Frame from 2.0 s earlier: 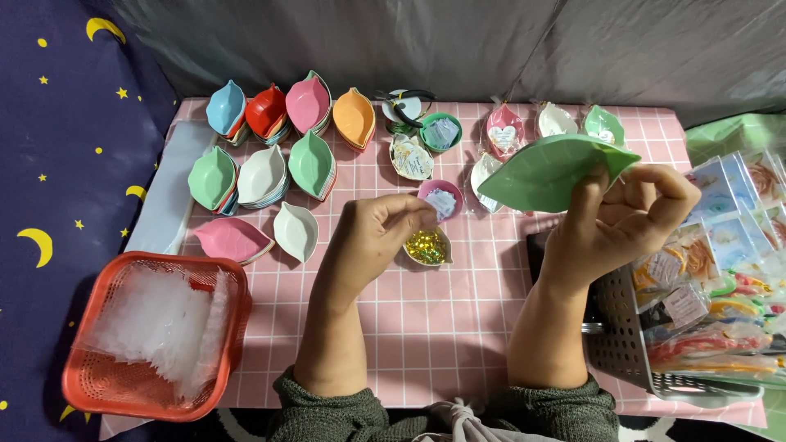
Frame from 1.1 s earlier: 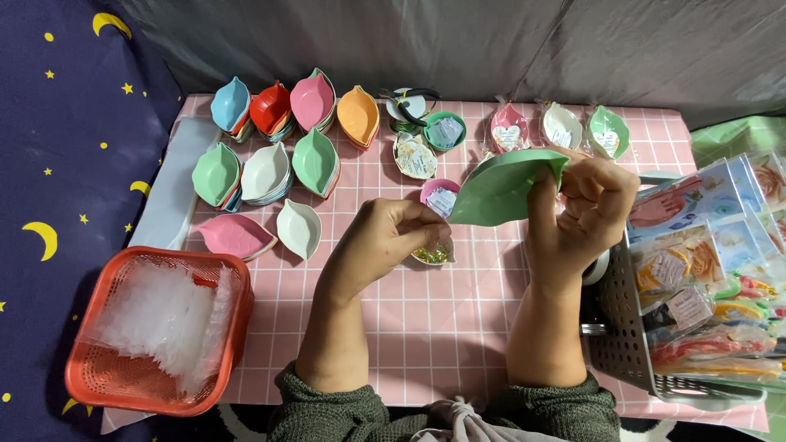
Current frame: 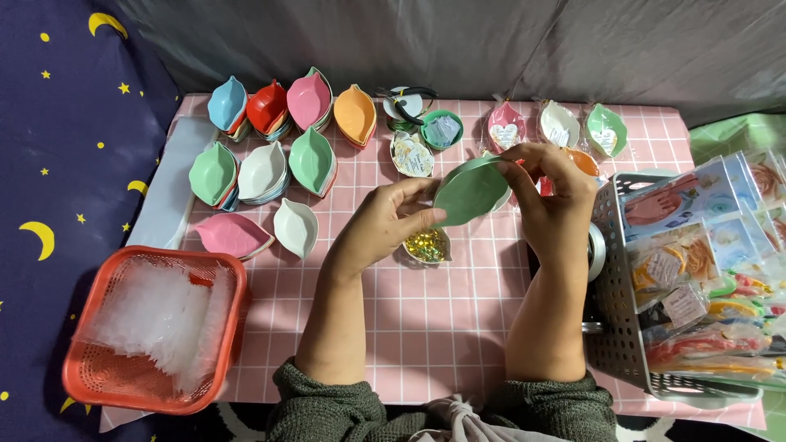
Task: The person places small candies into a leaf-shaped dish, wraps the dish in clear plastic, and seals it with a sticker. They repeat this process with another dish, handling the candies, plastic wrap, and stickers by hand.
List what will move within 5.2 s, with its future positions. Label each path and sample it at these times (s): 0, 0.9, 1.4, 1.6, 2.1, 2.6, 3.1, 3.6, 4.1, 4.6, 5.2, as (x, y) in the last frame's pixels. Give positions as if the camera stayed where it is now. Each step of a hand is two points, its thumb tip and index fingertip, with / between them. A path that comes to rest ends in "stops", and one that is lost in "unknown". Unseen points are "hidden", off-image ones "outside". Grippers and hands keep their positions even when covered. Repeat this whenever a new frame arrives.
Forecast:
green leaf-shaped dish: (473, 190) (391, 226) (385, 219) (386, 218) (385, 218) (387, 220) (391, 221) (390, 222) (388, 221) (398, 225) (414, 235)
clear plastic bag: (468, 196) (394, 239) (387, 232) (386, 232) (386, 232) (387, 235) (390, 237) (386, 237) (383, 235) (398, 227) (414, 230)
white heart-shaped label: hidden hidden hidden hidden (419, 156) (423, 143) (410, 167) (392, 206) (387, 223) (400, 227) (413, 241)
left hand: (450, 212)/(451, 181) (379, 232)/(383, 220) (371, 223)/(376, 213) (372, 224)/(378, 213) (372, 222)/(378, 211) (373, 218)/(377, 219) (366, 216)/(372, 221) (372, 217)/(379, 215) (370, 216)/(377, 216) (377, 204)/(394, 198) (397, 185)/(418, 174)
right hand: (498, 161)/(502, 155) (450, 180)/(448, 176) (436, 171)/(440, 167) (422, 163)/(429, 149) (424, 153)/(426, 151) (431, 135)/(434, 137) (422, 170)/(417, 161) (404, 190)/(398, 193) (397, 198)/(396, 190) (410, 196)/(407, 190) (424, 189)/(425, 187)

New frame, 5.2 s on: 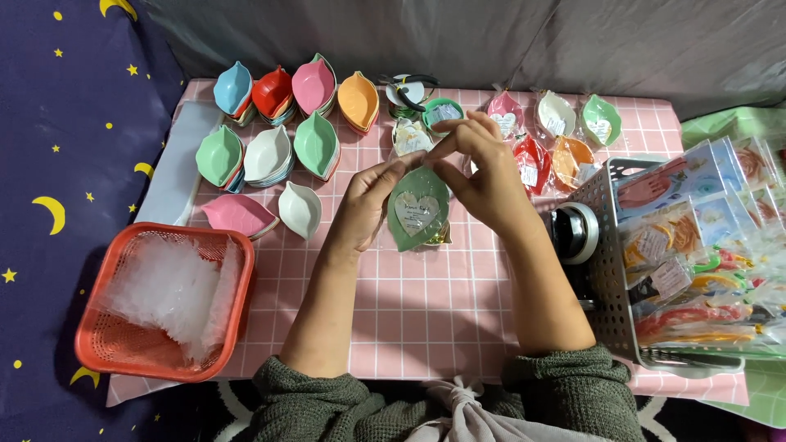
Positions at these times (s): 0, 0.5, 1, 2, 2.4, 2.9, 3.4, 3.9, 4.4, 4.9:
green leaf-shaped dish: (418, 207) (417, 194) (434, 166) (447, 179) (444, 187) (428, 188) (431, 191) (436, 195) (432, 187) (430, 192)
clear plastic bag: (418, 203) (420, 186) (435, 156) (446, 167) (442, 179) (428, 182) (430, 186) stops
white heart-shaped label: (416, 212) (415, 197) (431, 174) (443, 191) (437, 198) (425, 194) (424, 201) (431, 203) (429, 195) (428, 203)
left hand: (402, 159)/(422, 149) (390, 146)/(412, 127) (394, 132)/(409, 113) (411, 141)/(417, 135) (419, 146)/(422, 142) (403, 147)/(402, 148) (408, 155)/(412, 147) (422, 162)/(420, 153) (410, 156)/(408, 151) (409, 151)/(410, 155)
right hand: (428, 163)/(429, 160) (472, 136)/(474, 104) (474, 120)/(471, 120) (481, 123)/(472, 125) (444, 150)/(456, 146) (420, 162)/(435, 159) (430, 154)/(443, 148) (432, 152)/(444, 143) (423, 158)/(420, 142) (422, 152)/(416, 151)

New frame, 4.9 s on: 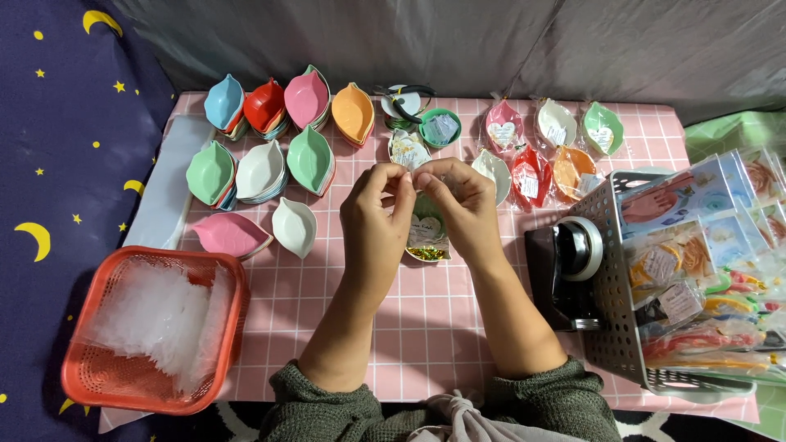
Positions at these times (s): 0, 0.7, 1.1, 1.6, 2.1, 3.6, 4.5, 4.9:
green leaf-shaped dish: (426, 219) (425, 223) (425, 215) (422, 215) (424, 209) (425, 214) (428, 210) (445, 219)
clear plastic bag: (426, 215) (425, 218) (424, 212) (421, 211) (424, 207) (425, 210) (426, 203) (443, 207)
white heart-shaped label: (424, 230) (425, 232) (425, 224) (422, 222) (426, 215) (425, 219) (422, 222) (448, 232)
left hand: (403, 176)/(405, 180) (408, 184)/(410, 180) (403, 179)/(400, 184) (400, 174)/(403, 184) (412, 183)/(411, 182) (411, 181)/(409, 187) (392, 182)/(387, 182) (405, 167)/(411, 173)
right hand: (417, 177)/(411, 175) (421, 177)/(409, 177) (423, 175)/(419, 170) (414, 173)/(409, 172) (422, 168)/(409, 170) (422, 172)/(411, 172) (450, 164)/(450, 159) (458, 167)/(462, 156)

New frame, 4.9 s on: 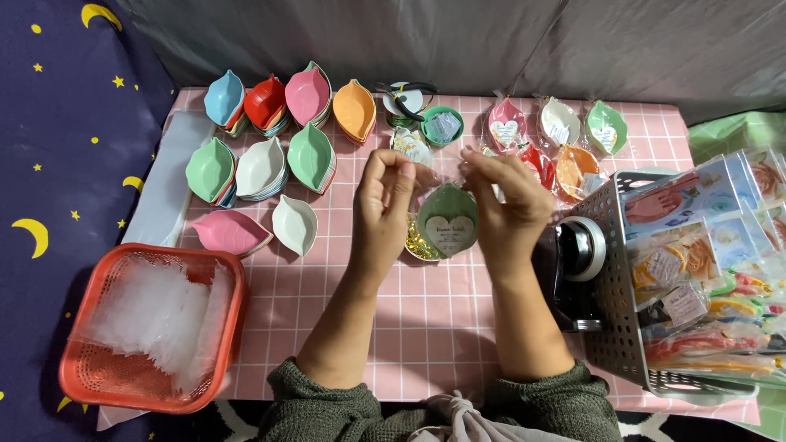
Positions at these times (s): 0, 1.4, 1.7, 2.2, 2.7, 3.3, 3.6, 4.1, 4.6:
clear plastic bag: (445, 207) (452, 201) (458, 199) (458, 210) (446, 213) (442, 221) (441, 223) (439, 213) (434, 217)
white heart-shaped label: (450, 232) (444, 223) (453, 221) (452, 235) (445, 230) (436, 236) (435, 240) (432, 225) (430, 230)
left hand: (407, 167)/(413, 172) (434, 181)/(443, 174) (425, 174)/(438, 166) (429, 174)/(442, 170) (414, 179)/(416, 172) (425, 188)/(426, 176) (426, 188)/(422, 176) (422, 184)/(422, 182) (410, 178)/(409, 176)
right hand: (460, 167)/(464, 155) (479, 185)/(477, 139) (484, 157)/(479, 166) (451, 186)/(469, 162) (442, 193)/(466, 195) (434, 193)/(461, 190) (440, 190)/(468, 183) (444, 184)/(455, 143) (422, 186)/(418, 177)

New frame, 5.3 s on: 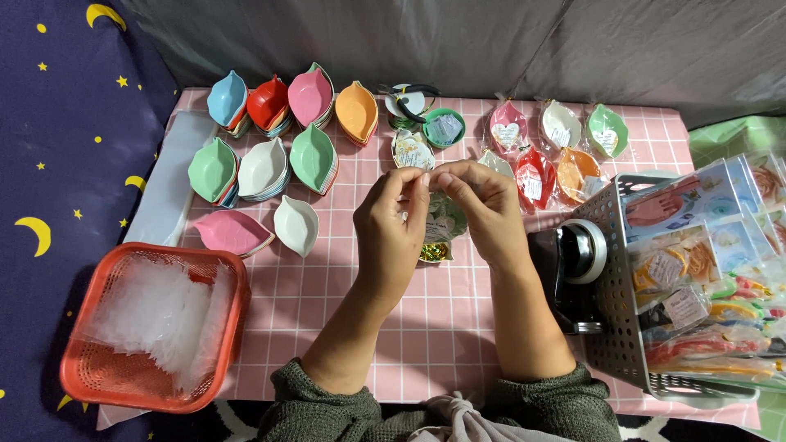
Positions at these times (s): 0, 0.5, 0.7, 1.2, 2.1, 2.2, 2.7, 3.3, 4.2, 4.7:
left hand: (421, 175)/(423, 178) (428, 185)/(425, 178) (429, 186)/(423, 180) (420, 183)/(419, 182) (406, 172)/(414, 181) (405, 174)/(417, 181) (428, 187)/(423, 183) (418, 182)/(414, 186) (407, 175)/(412, 186) (419, 182)/(418, 185)
right hand: (432, 176)/(423, 175) (436, 174)/(422, 176) (439, 175)/(426, 173) (433, 179)/(431, 158) (426, 179)/(416, 177) (430, 176)/(420, 174) (438, 174)/(422, 171) (438, 176)/(439, 159) (428, 178)/(414, 180) (434, 177)/(417, 177)

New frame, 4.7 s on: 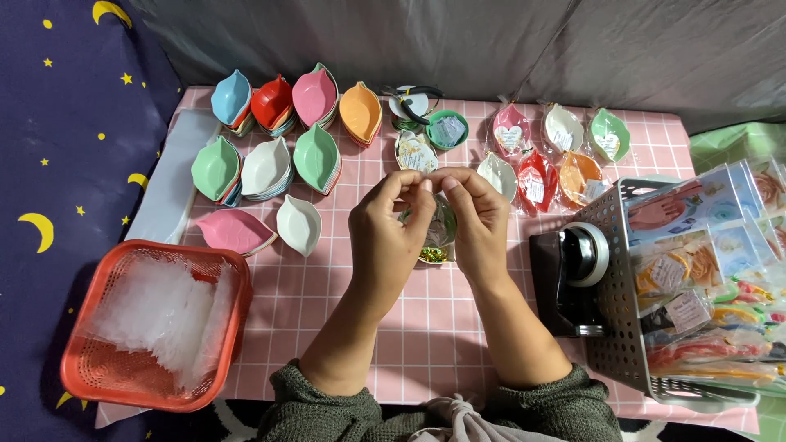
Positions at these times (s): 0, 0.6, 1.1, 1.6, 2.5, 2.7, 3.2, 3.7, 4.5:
green leaf-shaped dish: (438, 223) (435, 223) (434, 224) (437, 224) (430, 224) (431, 223) (437, 220) (440, 228) (403, 242)
clear plastic bag: (438, 220) (435, 220) (434, 220) (437, 220) (430, 221) (431, 220) (437, 219) (440, 228) (403, 242)
white heart-shaped label: (435, 231) (432, 231) (430, 231) (434, 233) (429, 231) (430, 230) (431, 232) (417, 242) (401, 256)
left hand: (426, 183)/(425, 186) (423, 187)/(422, 190) (416, 177)/(417, 191) (427, 186)/(425, 191) (416, 181)/(417, 191) (416, 179)/(420, 185) (415, 184)/(429, 188) (441, 183)/(462, 172) (395, 195)/(415, 194)
right hand: (441, 178)/(423, 178) (441, 182)/(433, 166) (435, 182)/(424, 181) (437, 182)/(425, 178) (430, 188)/(425, 185) (434, 185)/(428, 183) (421, 192)/(430, 184) (446, 185)/(448, 178) (448, 209)/(450, 203)

